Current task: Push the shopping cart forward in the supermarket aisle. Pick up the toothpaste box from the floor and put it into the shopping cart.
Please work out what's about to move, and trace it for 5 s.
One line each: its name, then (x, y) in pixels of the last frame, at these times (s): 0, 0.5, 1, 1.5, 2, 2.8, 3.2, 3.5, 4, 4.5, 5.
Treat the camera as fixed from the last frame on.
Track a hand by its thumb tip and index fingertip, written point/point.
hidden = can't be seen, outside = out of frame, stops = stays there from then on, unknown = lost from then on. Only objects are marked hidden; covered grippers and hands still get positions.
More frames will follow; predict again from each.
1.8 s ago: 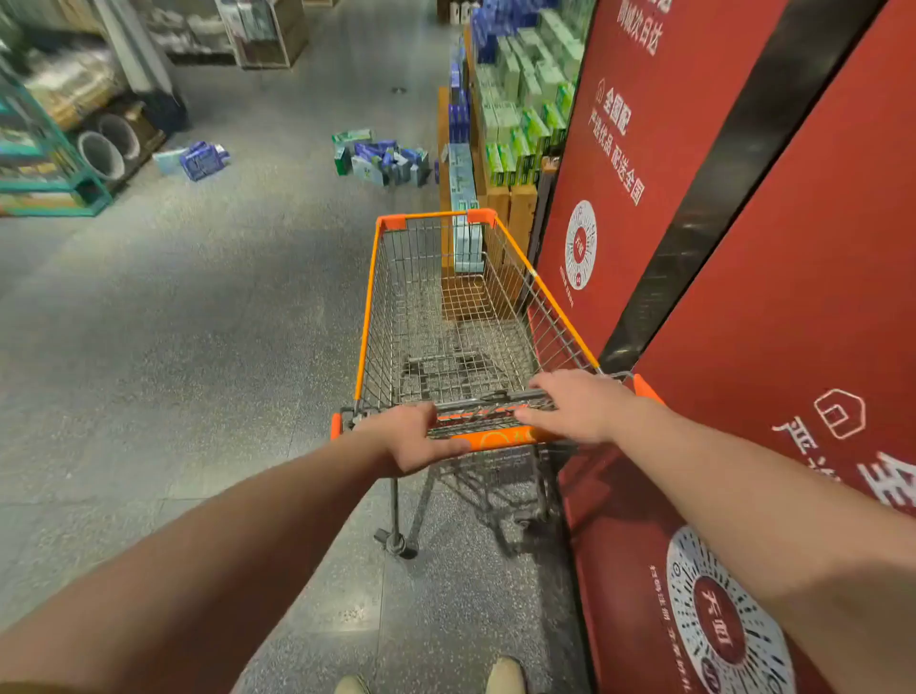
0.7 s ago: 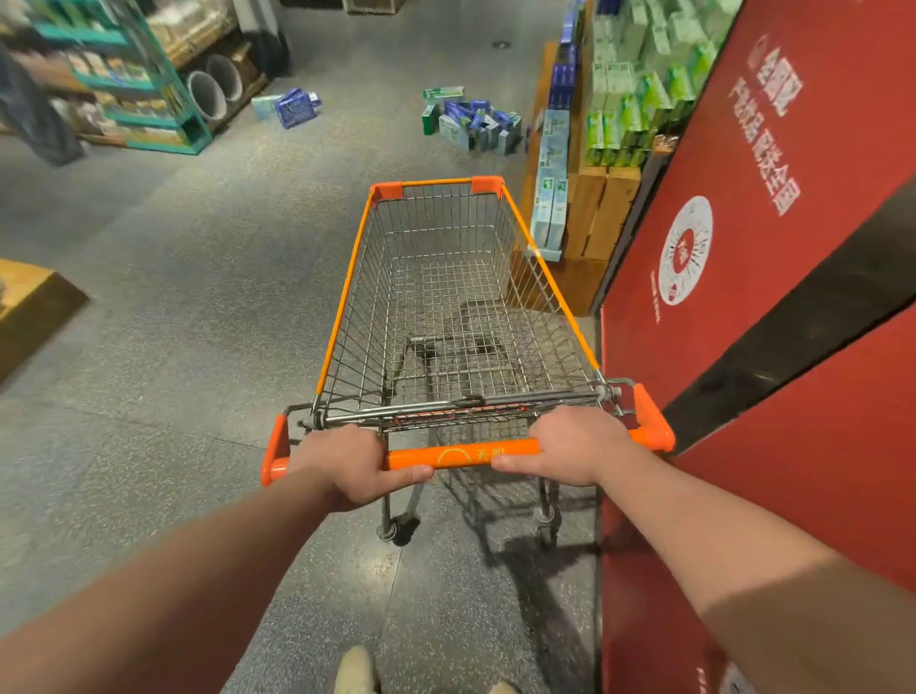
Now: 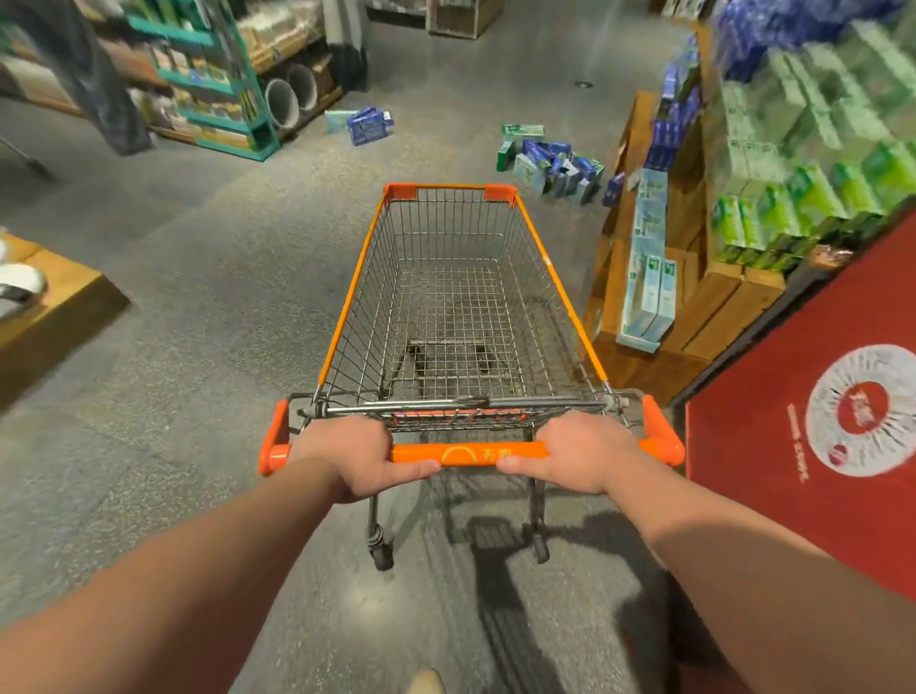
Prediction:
shopping cart with orange trim: (458, 319) (410, 172) (397, 85) (388, 21) outside outside outside outside (515, 107) stops
left hand: (440, 471)/(364, 468) (393, 268)/(341, 281) (381, 152)/(343, 170) (379, 68)/(350, 87) (387, 27)/(362, 43) outside/(355, 9) outside/(352, 6) outside/(356, 5) outside outside (547, 27)/(540, 34)
right hand: (499, 467)/(558, 467) (434, 261)/(482, 276) (411, 151)/(448, 167) (399, 65)/(430, 91) (405, 27)/(431, 49) outside/(416, 20) outside/(408, 10) outside/(410, 10) outside outside (561, 26)/(571, 34)

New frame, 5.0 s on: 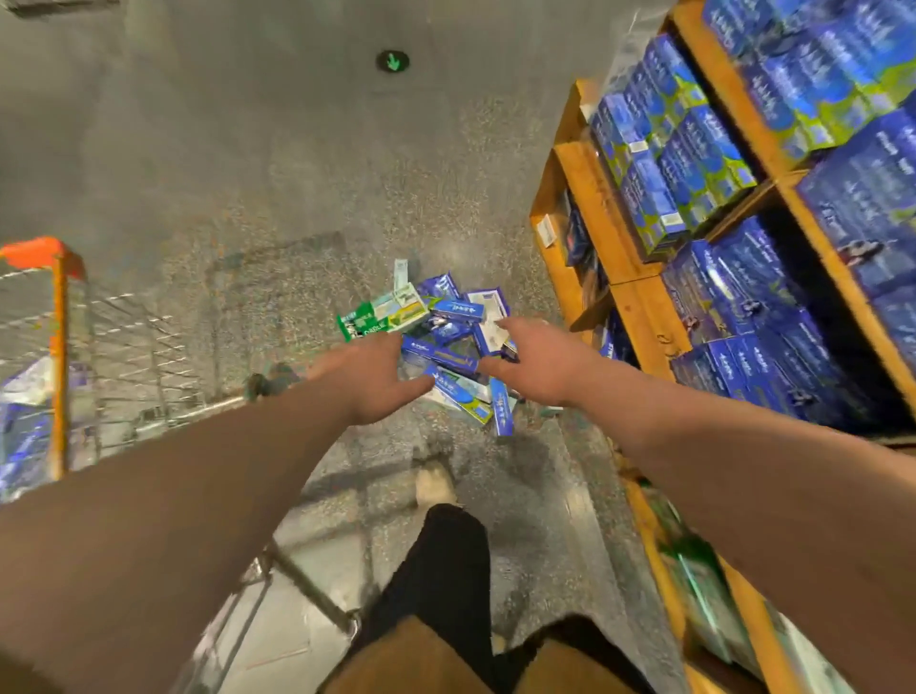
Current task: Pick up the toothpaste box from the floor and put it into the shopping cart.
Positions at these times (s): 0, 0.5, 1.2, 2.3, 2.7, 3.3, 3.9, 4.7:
pair of blue and lime toothpaste boxes: (479, 401) (479, 401) (485, 399) (472, 390) (478, 386) (474, 389) (467, 392) (376, 160)
left hand: (435, 381)/(399, 358) (453, 368)/(443, 341) (456, 395)/(468, 387) (440, 392)/(431, 378) (468, 386)/(456, 382) (469, 409)/(460, 373) (463, 412)/(455, 374) (361, 200)/(348, 135)
right hand: (479, 362)/(503, 327) (487, 348)/(499, 343) (490, 398)/(503, 391) (515, 385)/(499, 379) (500, 395)/(491, 377) (485, 400)/(472, 365) (490, 398)/(469, 367) (418, 180)/(383, 123)

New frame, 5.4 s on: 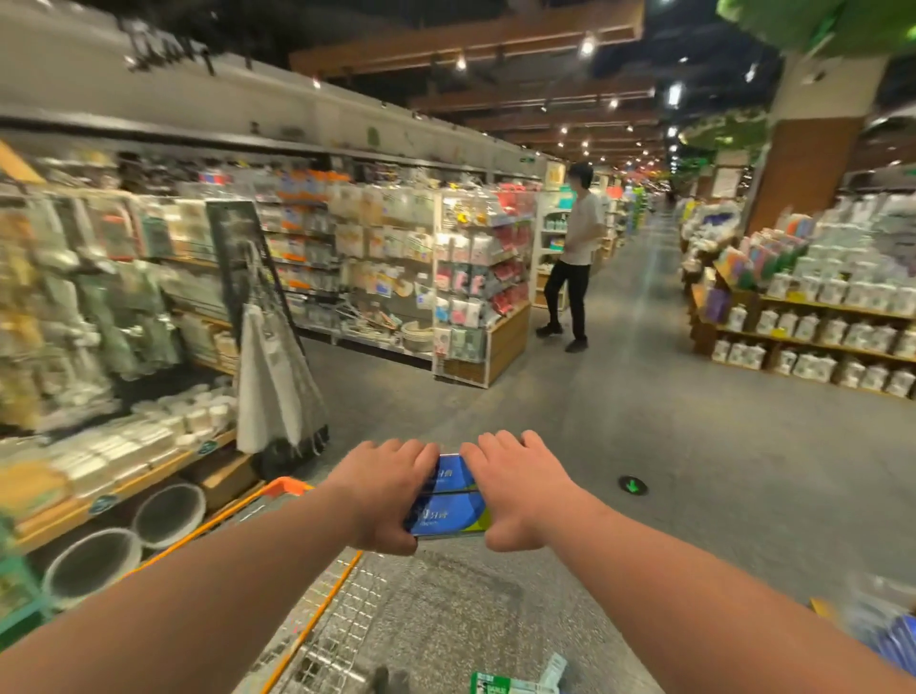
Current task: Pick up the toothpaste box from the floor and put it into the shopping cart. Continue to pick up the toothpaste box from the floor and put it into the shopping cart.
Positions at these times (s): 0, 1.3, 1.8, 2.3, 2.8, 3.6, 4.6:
pair of blue and lime toothpaste boxes: (451, 495) (146, 647) outside outside outside stops
left hand: (417, 544)/(430, 465) (80, 678)/(127, 613) outside/(207, 676) outside outside (162, 652)/(194, 611) outside
right hand: (486, 526)/(467, 459) (132, 680)/(160, 612) outside/(231, 692) outside outside (184, 662)/(226, 620) outside

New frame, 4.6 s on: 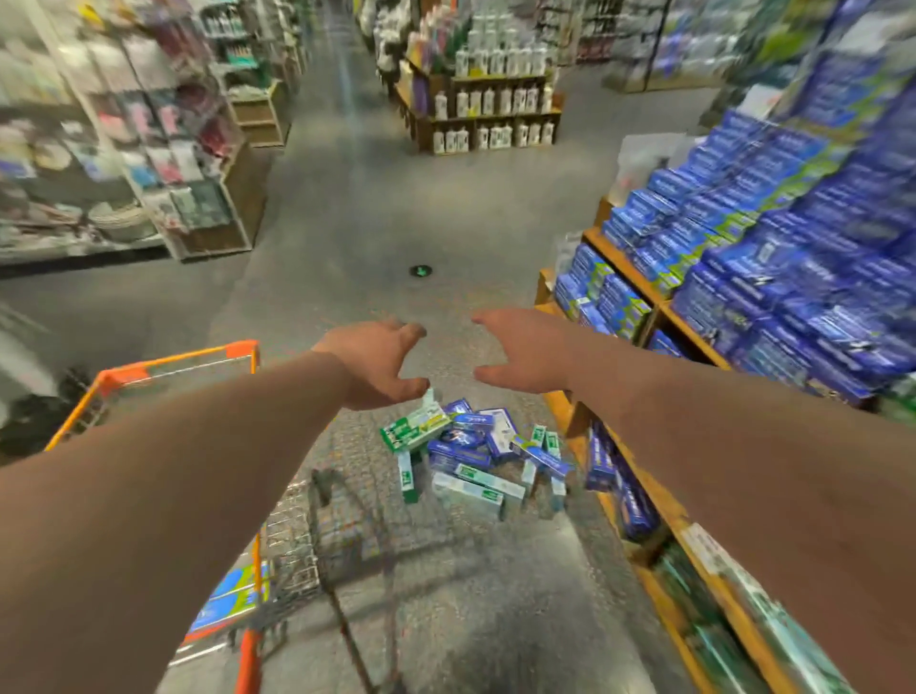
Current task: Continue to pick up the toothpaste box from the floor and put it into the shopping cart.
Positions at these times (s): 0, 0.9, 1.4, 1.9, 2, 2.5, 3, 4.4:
pair of pale green Darlie toothpaste boxes: (479, 486) (479, 486) (479, 486) (479, 486) (479, 486) (475, 485) (472, 484) (447, 341)
left hand: (429, 382)/(422, 326) (505, 344)/(502, 328) (497, 372)/(491, 361) (473, 464)/(471, 455) (466, 474)/(464, 464) (445, 487)/(446, 472) (457, 490)/(458, 463) (429, 351)/(432, 333)
right hand: (473, 369)/(474, 308) (530, 338)/(538, 324) (505, 365)/(508, 359) (489, 459)/(495, 453) (490, 475)/(496, 466) (508, 492)/(501, 482) (484, 503)/(489, 477) (460, 354)/(459, 333)

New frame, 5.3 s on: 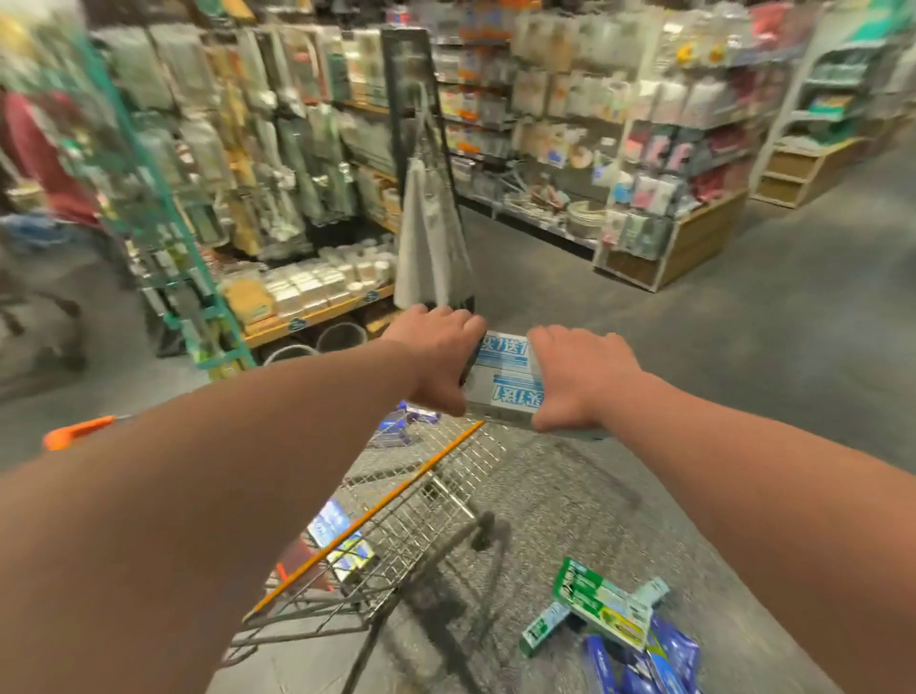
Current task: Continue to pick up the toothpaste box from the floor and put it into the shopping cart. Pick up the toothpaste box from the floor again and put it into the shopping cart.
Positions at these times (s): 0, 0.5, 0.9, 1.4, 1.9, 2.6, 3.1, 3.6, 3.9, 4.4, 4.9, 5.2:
pair of pale green Darlie toothpaste boxes: (505, 375) (357, 341) (374, 393) (379, 472) (371, 521) (369, 533) stops
left hand: (469, 410)/(474, 343) (314, 356)/(326, 303) (339, 388)/(347, 357) (348, 451)/(366, 427) (352, 477)/(368, 467) (342, 500)/(368, 473) (341, 468)/(361, 436) (392, 373)/(405, 351) (459, 373)/(477, 343) (659, 520)/(679, 471) (717, 529)/(729, 488) (685, 506)/(700, 475)
right hand: (533, 422)/(537, 357) (357, 369)/(368, 317) (367, 405)/(382, 364) (389, 448)/(393, 443) (365, 511)/(375, 498) (345, 526)/(382, 500) (381, 467)/(393, 449) (398, 379)/(434, 363) (485, 385)/(525, 368) (720, 552)/(780, 524) (780, 577)/(836, 558) (726, 528)/(766, 524)

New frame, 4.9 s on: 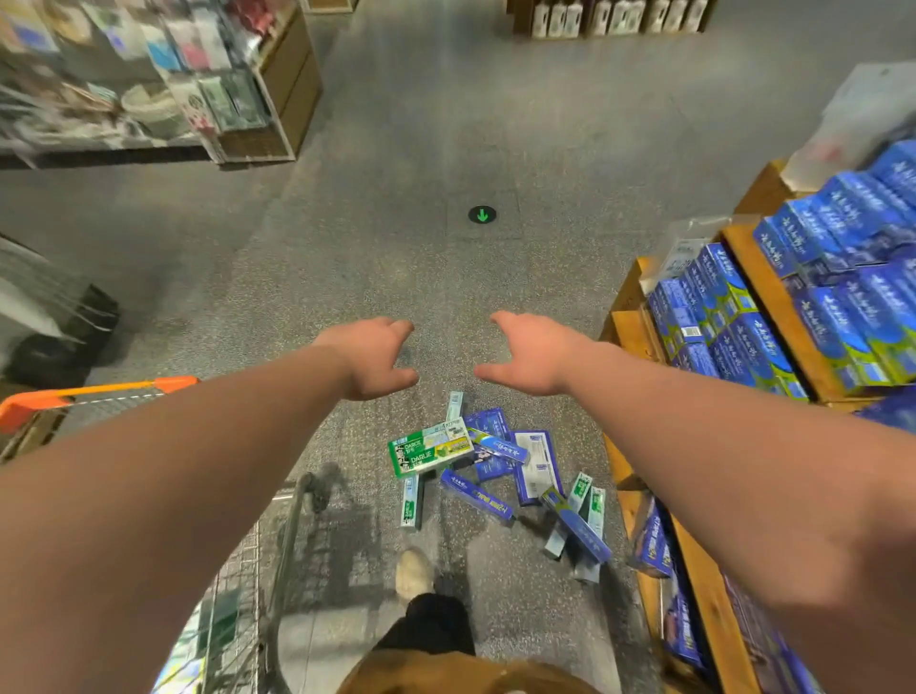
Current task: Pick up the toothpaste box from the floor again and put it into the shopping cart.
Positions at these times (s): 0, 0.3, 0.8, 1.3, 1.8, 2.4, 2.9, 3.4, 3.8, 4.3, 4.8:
green Darlie toothpaste multipack with yellow label: (431, 448) (431, 448) (431, 448) (428, 451) (421, 452) (378, 459) (387, 481) (401, 480) (404, 485) (367, 423) (223, 275)
pale green Darlie toothpaste box: (411, 501) (411, 501) (411, 501) (411, 501) (411, 501) (411, 501) (411, 501) (410, 481) (412, 487) (370, 426) (222, 273)
left hand: (417, 369)/(408, 322) (401, 356)/(397, 318) (412, 425)/(402, 405) (432, 472)/(422, 430) (431, 467)/(412, 426) (384, 449)/(363, 451) (391, 475)/(377, 476) (414, 477)/(389, 477) (415, 498)/(388, 481) (367, 439)/(346, 417) (243, 313)/(194, 278)
right hand: (474, 369)/(497, 316) (435, 348)/(459, 317) (439, 414)/(438, 393) (468, 450)/(438, 425) (453, 449)/(422, 426) (409, 443)/(374, 433) (402, 456)/(370, 453) (411, 467)/(390, 461) (415, 469)/(402, 467) (378, 414)/(365, 402) (269, 284)/(228, 249)

